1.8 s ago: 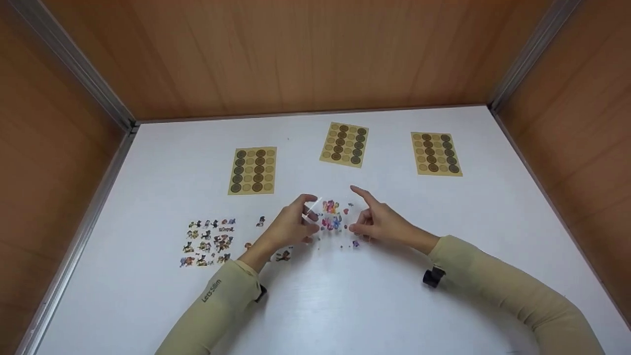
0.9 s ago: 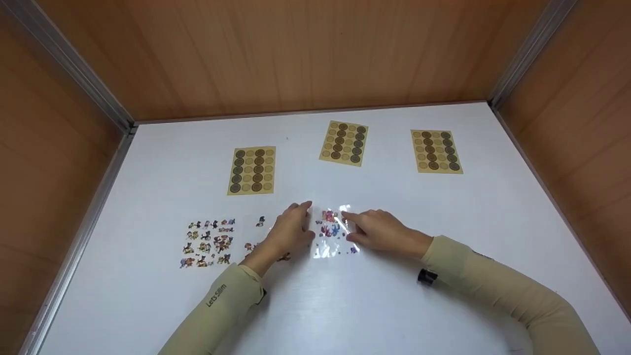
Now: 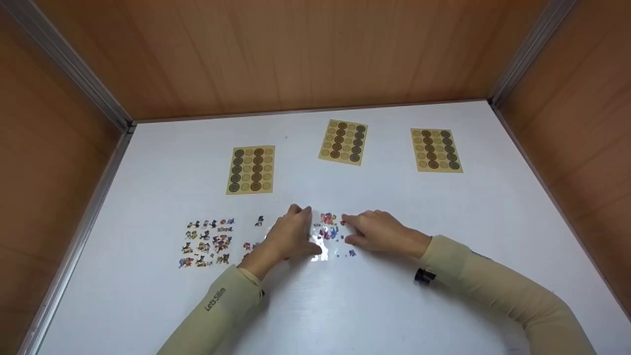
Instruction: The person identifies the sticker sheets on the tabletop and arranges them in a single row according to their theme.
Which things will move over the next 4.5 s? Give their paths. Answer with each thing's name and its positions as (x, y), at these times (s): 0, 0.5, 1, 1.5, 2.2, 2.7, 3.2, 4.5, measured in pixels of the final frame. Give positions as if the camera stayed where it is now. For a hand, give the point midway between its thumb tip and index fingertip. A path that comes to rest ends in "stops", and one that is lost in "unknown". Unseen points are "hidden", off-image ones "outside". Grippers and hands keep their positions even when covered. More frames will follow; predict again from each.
left hand: (312, 229) (311, 237) (311, 240) (312, 239) (303, 214) (248, 171) (225, 164) (238, 169)
right hand: (339, 230) (339, 230) (339, 232) (340, 233) (330, 219) (292, 191) (269, 175) unknown

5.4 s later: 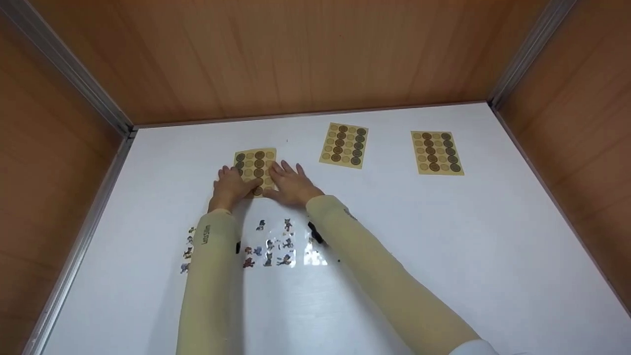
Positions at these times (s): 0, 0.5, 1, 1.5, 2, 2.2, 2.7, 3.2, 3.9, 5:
tan sheet of round stickers: (254, 173) (254, 172) (256, 171) (257, 172) (255, 170) (255, 168) (256, 167) (259, 164) (319, 149) (387, 206)
left hand: (241, 174) (242, 175) (244, 176) (247, 177) (235, 163) (233, 158) (239, 162) (243, 156) (300, 149) (362, 204)

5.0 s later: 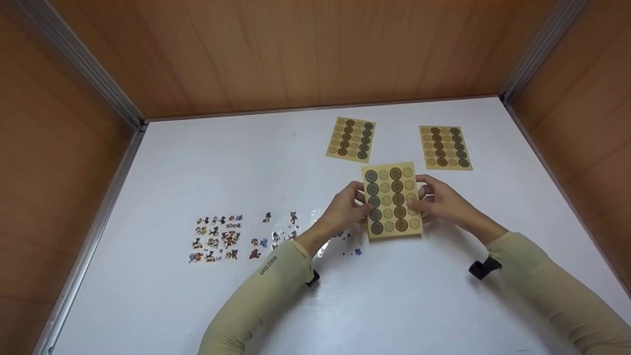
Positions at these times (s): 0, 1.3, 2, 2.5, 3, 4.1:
tan sheet of round stickers: (392, 200) (397, 222) stops
left hand: (368, 198) (369, 212) (371, 214) (371, 216) (372, 216) (353, 158)
right hand: (403, 192) (406, 209) (405, 213) (405, 214) (405, 214) (388, 165)

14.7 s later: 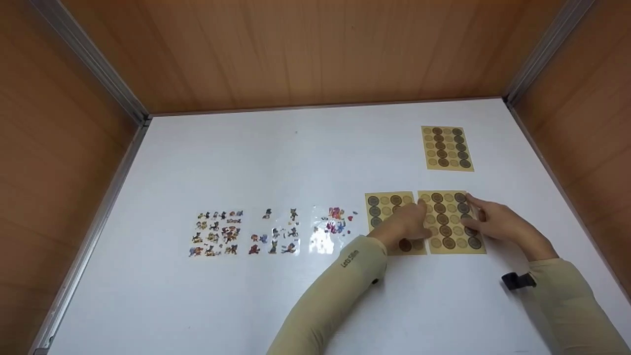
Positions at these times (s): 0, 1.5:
left hand: (423, 217) (435, 160)
right hand: (458, 208) (469, 150)

